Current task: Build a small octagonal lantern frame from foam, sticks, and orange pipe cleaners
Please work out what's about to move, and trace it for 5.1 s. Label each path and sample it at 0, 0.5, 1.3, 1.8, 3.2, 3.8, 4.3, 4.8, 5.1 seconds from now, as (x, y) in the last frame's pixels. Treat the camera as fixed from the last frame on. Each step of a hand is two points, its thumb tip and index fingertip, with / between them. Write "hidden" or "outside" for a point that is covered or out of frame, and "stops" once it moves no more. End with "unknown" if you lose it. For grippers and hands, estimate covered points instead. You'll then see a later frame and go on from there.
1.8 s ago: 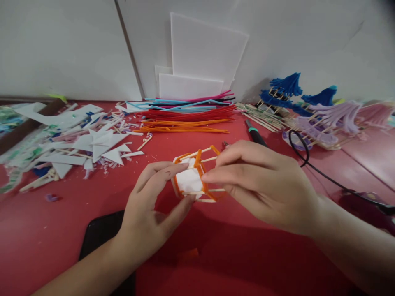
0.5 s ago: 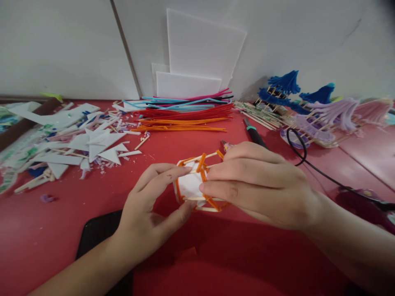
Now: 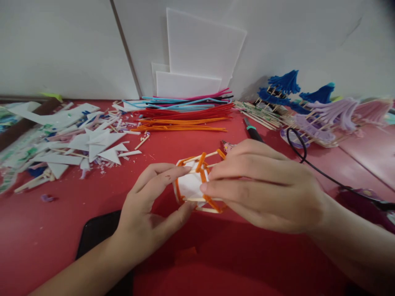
octagonal lantern frame: (199, 181) (201, 181) (202, 184) (203, 186) (205, 173) (200, 174) (200, 176) (201, 180) (194, 176)
short orange pipe cleaner piece: (204, 178) (207, 186) (207, 186) (207, 186) hidden (194, 183) (190, 211) (169, 117) (138, 128)
left hand: (188, 198)/(192, 172) (186, 196)/(192, 175) (186, 198)/(199, 178) (186, 201)/(201, 179) (184, 194)/(176, 168) (184, 195)/(183, 173) (190, 198)/(189, 177) (184, 195)/(181, 178) (181, 190)/(175, 175)
right hand: (220, 188)/(210, 197) (210, 183)/(213, 193) (212, 181)/(215, 192) (213, 179)/(215, 191) (264, 125)/(251, 131) (205, 184)/(205, 186) (198, 215)/(203, 222) (176, 122)/(175, 128) (131, 105)/(131, 107)

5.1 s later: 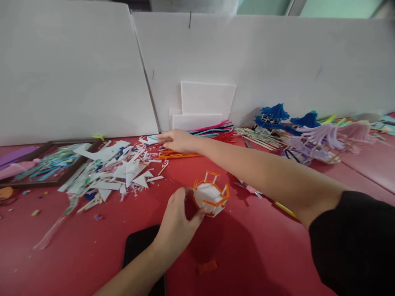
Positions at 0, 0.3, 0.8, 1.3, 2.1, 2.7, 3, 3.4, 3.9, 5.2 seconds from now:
octagonal lantern frame: (210, 195) (204, 190) (199, 186) stops
pink hot glue gun: (252, 190) (252, 190) (252, 190) (252, 190) (252, 190) (252, 190) (252, 190) (252, 190) (252, 190) (259, 162)
scissors with yellow and red handles: (281, 206) (281, 206) (281, 206) (281, 206) (277, 198) (273, 193) (279, 216) (272, 251) (272, 258) (277, 217)
long orange pipe cleaner: hidden hidden (191, 154) (180, 83) (207, 219) (200, 221) (203, 236) (205, 231) (204, 242) (154, 217)
short orange pipe cleaner piece: (168, 160) (147, 167) stops
short orange pipe cleaner piece: hidden hidden hidden hidden hidden hidden hidden hidden (216, 212) (230, 173)
left hand: (200, 207)/(195, 195) (195, 199)/(185, 183) (191, 200)/(175, 180) (161, 178)/(157, 174) (224, 217)/(213, 228) (211, 216)/(204, 224) (216, 216)/(205, 221) (215, 217)/(200, 222) (217, 222)/(203, 228) (202, 195)/(180, 180)
right hand: (161, 142)/(160, 143) (209, 140)/(209, 138) (213, 145)/(210, 143) (234, 148)/(227, 149) (270, 179)/(255, 174) (295, 199)/(288, 197) (282, 217)/(291, 220) (274, 278)/(277, 271) (272, 287)/(281, 280) (273, 169)/(262, 165)

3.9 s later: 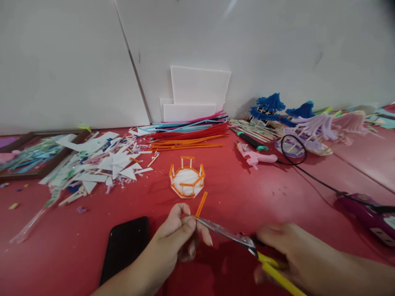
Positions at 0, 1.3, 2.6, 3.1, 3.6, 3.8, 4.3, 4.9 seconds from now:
octagonal lantern frame: (187, 178) (187, 177) (189, 183) (189, 175) (198, 180) stops
pink hot glue gun: (253, 156) (250, 154) (245, 152) (240, 155) (256, 177) (252, 190) (254, 196) (254, 195)
scissors with yellow and red handles: (254, 248) (261, 208) stops
long orange pipe cleaner: (188, 234) (132, 210) stops
short orange pipe cleaner piece: (202, 204) (217, 164) stops
left hand: (201, 214)/(188, 220) (190, 188)/(169, 173) (177, 174)/(178, 175) (187, 185)/(187, 176) (193, 195)/(186, 171) (191, 194)/(191, 173) (188, 193)/(193, 171) (187, 195)/(194, 172)
right hand: (254, 275)/(264, 268) (264, 161)/(253, 157) (234, 162)/(231, 159) (233, 164)/(229, 163) (246, 184)/(239, 176) (248, 192)/(237, 184) (251, 197)/(239, 191) (251, 197)/(244, 192)

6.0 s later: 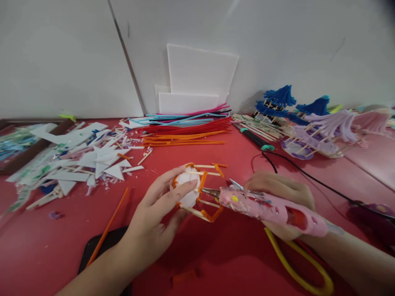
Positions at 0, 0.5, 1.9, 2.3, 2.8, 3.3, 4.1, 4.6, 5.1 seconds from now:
octagonal lantern frame: (197, 191) (199, 193) (197, 190) (186, 179) (184, 178) (187, 180) (184, 181) stops
pink hot glue gun: (268, 209) (273, 211) (259, 159) stops
short orange pipe cleaner piece: (222, 165) (222, 165) hidden hidden (218, 138) (208, 140) (196, 181) (193, 184) (192, 186)
left hand: (182, 201)/(196, 183) (179, 204)/(192, 183) (181, 203)/(186, 175) (173, 190)/(169, 165) (174, 188)/(168, 165) (176, 195)/(176, 171) (181, 198)/(176, 173) (180, 198)/(179, 179) (181, 197)/(183, 178)
right hand: (258, 204)/(253, 198) (262, 201)/(246, 190) (220, 145)/(212, 151) (246, 130)/(238, 130) (222, 140)/(219, 142) (208, 142)/(211, 141) (197, 179)/(199, 182) (195, 183)/(198, 185) (193, 186)/(196, 189)

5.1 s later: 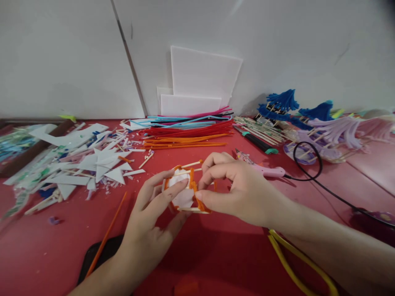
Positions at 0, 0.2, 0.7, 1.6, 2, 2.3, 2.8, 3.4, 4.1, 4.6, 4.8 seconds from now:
octagonal lantern frame: (188, 188) (188, 189) (191, 188) (190, 194) (191, 194) (191, 195) (193, 196) (191, 188) (197, 200) (199, 195) (198, 195)
pink hot glue gun: (262, 169) (262, 169) (262, 169) (262, 169) (262, 169) (262, 169) (262, 169) (262, 169) (262, 169) (262, 169) (252, 170)
short orange pipe cleaner piece: (197, 194) (197, 195) (192, 190) (194, 197) (193, 198) (193, 198) (196, 199) (183, 195) hidden hidden hidden
left hand: (184, 204)/(187, 185) (184, 204)/(188, 185) (183, 206)/(182, 177) (183, 211)/(183, 180) (183, 212)/(184, 180) (184, 211)/(185, 180) (184, 212)/(187, 182) (183, 210)/(166, 176) (193, 224)/(188, 182) (184, 208)/(184, 182) (185, 207)/(182, 181)
right hand: (198, 194)/(201, 198) (199, 194)/(203, 200) (203, 178)/(194, 171) (196, 206)/(186, 185) (196, 206)/(189, 187) (196, 202)/(190, 186) (200, 205)/(193, 188) (212, 161)/(208, 153) (202, 188)/(195, 192) (253, 151)/(240, 147) (275, 174)/(260, 169)

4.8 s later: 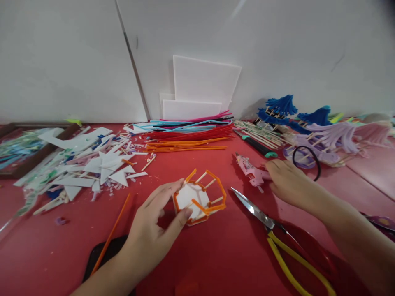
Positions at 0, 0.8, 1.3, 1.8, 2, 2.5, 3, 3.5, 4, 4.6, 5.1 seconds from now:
octagonal lantern frame: (199, 197) (200, 199) (199, 199) (200, 201) (200, 202) (203, 205) (203, 206) (195, 191) (190, 186) stops
pink hot glue gun: (252, 173) (275, 212) (267, 223) (266, 221) (266, 220) (271, 223) (273, 223) (268, 203) (253, 192) stops
short orange pipe cleaner piece: (186, 289) (186, 289) (186, 289) (186, 289) (186, 289) (186, 289) (186, 289) (186, 289) (186, 289) (189, 264) (197, 284)
left hand: (186, 209)/(183, 184) (190, 213)/(189, 192) (185, 211)/(189, 190) (187, 211)/(190, 191) (187, 213)/(189, 193) (191, 217)/(193, 195) (191, 218)/(194, 197) (184, 206)/(182, 184) (183, 201)/(173, 177) (182, 202)/(176, 180) (183, 204)/(178, 183)
right hand: (274, 177)/(260, 172) (261, 211)/(252, 198) (260, 225)/(250, 219) (265, 223)/(258, 218) (263, 220)/(258, 217) (258, 212)/(254, 209) (262, 220)/(258, 213) (264, 200)/(259, 192) (250, 202)/(243, 201) (201, 267)/(199, 266) (219, 278)/outside

